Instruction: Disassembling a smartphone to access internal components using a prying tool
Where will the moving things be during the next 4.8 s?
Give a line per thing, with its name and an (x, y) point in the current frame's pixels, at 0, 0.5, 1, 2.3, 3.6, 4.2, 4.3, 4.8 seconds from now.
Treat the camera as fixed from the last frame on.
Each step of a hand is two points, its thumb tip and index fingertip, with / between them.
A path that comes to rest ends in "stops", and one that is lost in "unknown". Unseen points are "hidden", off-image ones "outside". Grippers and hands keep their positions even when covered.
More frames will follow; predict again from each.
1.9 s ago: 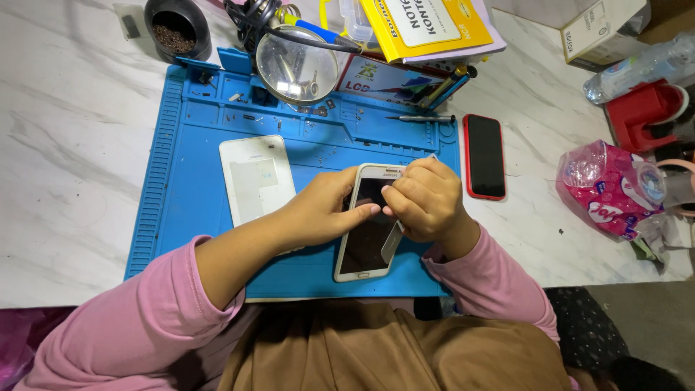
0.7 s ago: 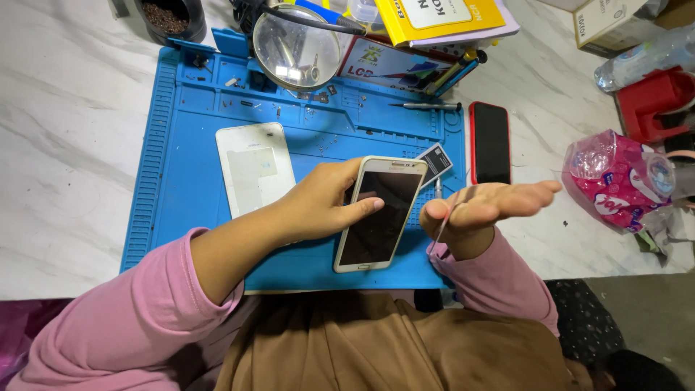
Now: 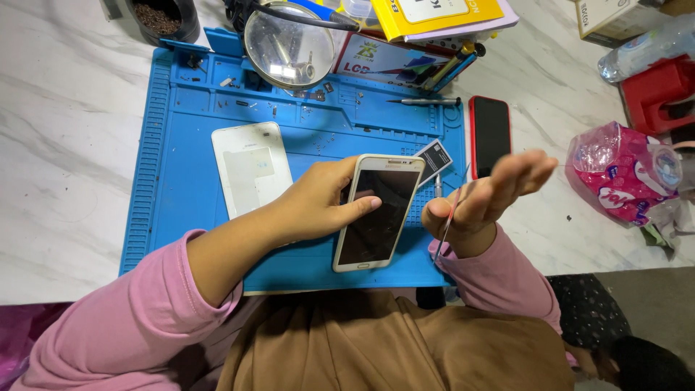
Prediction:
white Samsung smartphone: (377, 213) (377, 213) (378, 214) (355, 197) (354, 197) (362, 203) stops
flat metal prying tool: (447, 224) (412, 243) (425, 231) (472, 196) (464, 196) (417, 236) (420, 238) (433, 238)
left hand: (376, 201)/(385, 170) (377, 199)/(384, 171) (378, 200)/(387, 174) (366, 160)/(365, 161) (364, 160)/(361, 160) (367, 178)/(358, 178) (367, 179)/(357, 183) (368, 184)/(360, 186)
right hand: (430, 210)/(482, 189) (409, 230)/(414, 244) (412, 228)/(420, 207) (422, 186)/(428, 170) (430, 200)/(430, 177) (380, 228)/(403, 206) (385, 229)/(405, 207) (399, 240)/(416, 209)

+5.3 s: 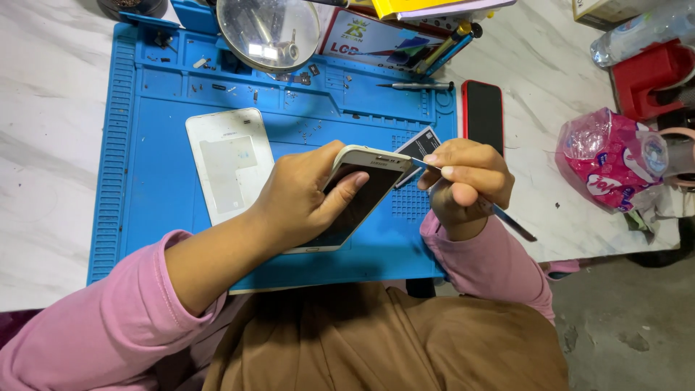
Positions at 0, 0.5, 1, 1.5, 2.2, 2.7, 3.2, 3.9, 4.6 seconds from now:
white Samsung smartphone: (354, 198) (351, 197) (353, 198) (354, 198) (361, 202) (364, 211) (364, 217) (363, 186) (385, 180)
flat metal prying tool: (476, 197) (420, 227) (429, 221) (441, 219) (486, 180) (491, 165) (481, 184) (490, 193) (478, 193)
left hand: (360, 174)/(351, 174) (358, 169)/(348, 173) (357, 172)/(347, 174) (361, 172)/(349, 174) (362, 181)/(353, 180) (363, 193)/(355, 192) (359, 203)/(345, 193) (365, 179)/(353, 163) (382, 184)/(391, 157)
right hand: (458, 207)/(444, 177) (379, 209)/(395, 197) (389, 191)/(399, 186) (401, 174)/(405, 174) (432, 164)/(438, 169) (436, 167)/(440, 168) (433, 186)/(435, 189) (443, 173)/(469, 169) (433, 166)/(454, 167)

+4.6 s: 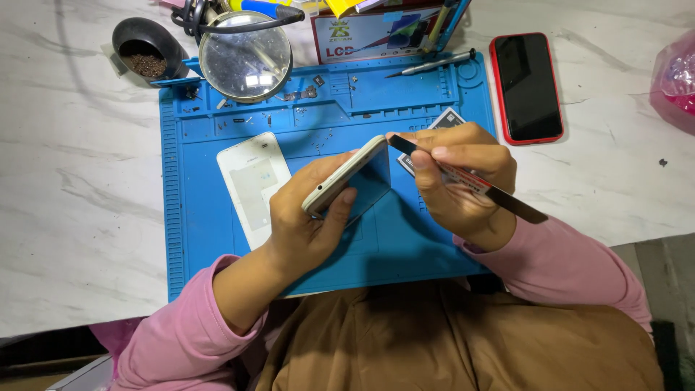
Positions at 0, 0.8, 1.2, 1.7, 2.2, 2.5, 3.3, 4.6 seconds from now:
white Samsung smartphone: (352, 182) (347, 179) (343, 174) (340, 176) (343, 189) (342, 182) (339, 179) (364, 226)
flat metal prying tool: (465, 177) (453, 176) (431, 173) (423, 176) (456, 136) (456, 139) (448, 140) (469, 257)
left hand: (350, 187)/(355, 157) (345, 180)/(349, 152) (334, 174)/(337, 148) (333, 175)/(334, 149) (338, 189)/(343, 168) (331, 178)/(334, 158) (330, 171)/(330, 150) (363, 239)/(374, 215)
right hand: (410, 156)/(430, 154) (404, 154)/(425, 154) (392, 143)/(407, 149) (390, 149)/(401, 152) (409, 141)/(423, 134) (406, 138)/(423, 132) (398, 138)/(410, 133) (413, 213)/(426, 206)

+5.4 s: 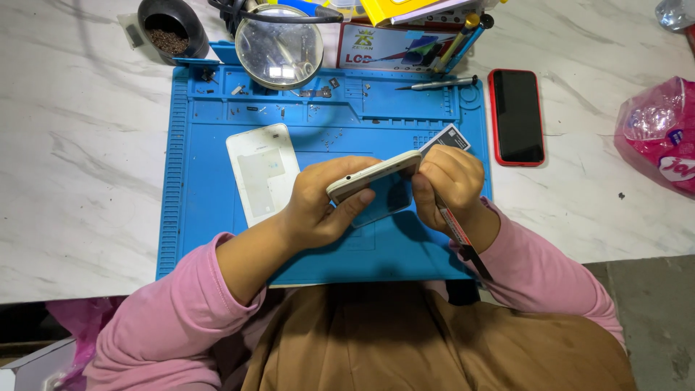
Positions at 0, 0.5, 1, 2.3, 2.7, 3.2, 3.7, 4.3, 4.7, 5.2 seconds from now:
white Samsung smartphone: (375, 189) (370, 188) (360, 185) (364, 191) (363, 168) (368, 166) (369, 167) (358, 143) (358, 144) (358, 150)
flat metal prying tool: (452, 223) (452, 220) (451, 227) (470, 191) (452, 187) (462, 140) (460, 190) (440, 175) (436, 173) (447, 173)
left hand: (373, 185)/(386, 159) (372, 180)/(383, 157) (356, 179)/(365, 162) (355, 230)/(342, 162) (361, 168)/(358, 170) (362, 161)/(368, 154) (362, 162)/(368, 154) (352, 133)/(351, 137) (359, 139)/(354, 147) (358, 148)/(349, 160)
right hand: (419, 175)/(417, 182) (412, 176)/(413, 185) (412, 197)/(424, 197) (432, 185)/(431, 199) (424, 171)/(426, 188) (436, 132)/(434, 165) (428, 172)/(427, 179) (410, 154)/(418, 169) (409, 150)/(415, 162) (418, 152)/(415, 163)

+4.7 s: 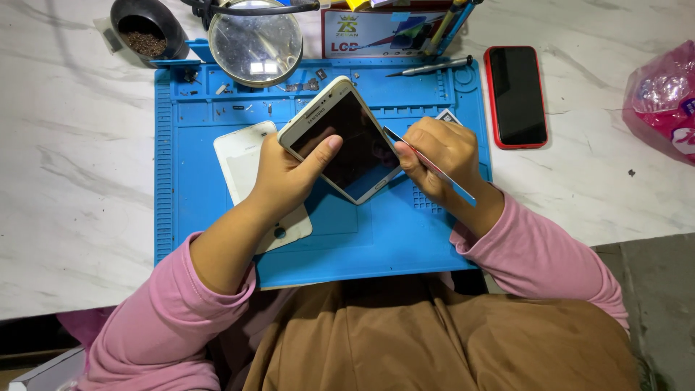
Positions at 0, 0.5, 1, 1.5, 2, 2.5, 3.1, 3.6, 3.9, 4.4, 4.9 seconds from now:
white Samsung smartphone: (344, 141) (345, 147) (354, 164) (350, 156) (349, 160) (352, 163) (351, 161) (357, 169) (346, 156) (353, 142) (354, 163)
flat metal prying tool: (429, 165) (441, 165) (439, 159) (443, 169) (445, 174) (458, 183) (444, 185) (449, 181) (435, 170) (439, 150) (424, 172)
left hand: (345, 136)/(340, 144) (345, 145)/(337, 158) (351, 164)/(340, 177) (347, 155)/(328, 176) (348, 155)/(327, 178) (343, 155)/(334, 179) (340, 155)/(329, 176) (349, 167)/(353, 166) (329, 126)/(335, 150) (341, 148)/(343, 132) (336, 152)/(334, 136)
right hand: (399, 143)/(408, 155) (409, 146)/(407, 156) (408, 140)/(408, 148) (408, 147)/(407, 158) (417, 160)/(405, 161) (427, 165)/(414, 162) (413, 164)/(411, 159) (415, 160)/(409, 153) (404, 148)/(403, 139) (394, 135)/(404, 125) (391, 153)/(387, 157)

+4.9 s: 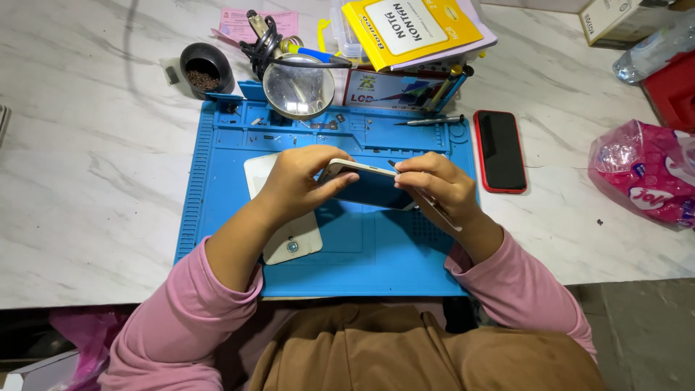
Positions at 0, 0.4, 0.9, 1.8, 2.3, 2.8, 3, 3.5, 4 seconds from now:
flat metal prying tool: (426, 197) (421, 195) (419, 211) (433, 184) (429, 178) (426, 176) (425, 182) (422, 186) (417, 196)
left hand: (354, 173)/(353, 161) (359, 177)/(345, 174) (370, 194)/(345, 191) (360, 169)/(339, 166) (357, 167)/(336, 163) (356, 167)/(336, 162) (355, 167)/(338, 161) (359, 187)/(346, 167) (362, 175)/(346, 158)
right hand: (398, 179)/(395, 182) (400, 176)/(393, 176) (396, 193)/(393, 196) (403, 176)/(401, 172) (401, 167)/(407, 171) (400, 169)/(408, 174) (396, 169)/(403, 172) (391, 175)/(388, 172) (387, 183)/(385, 181)

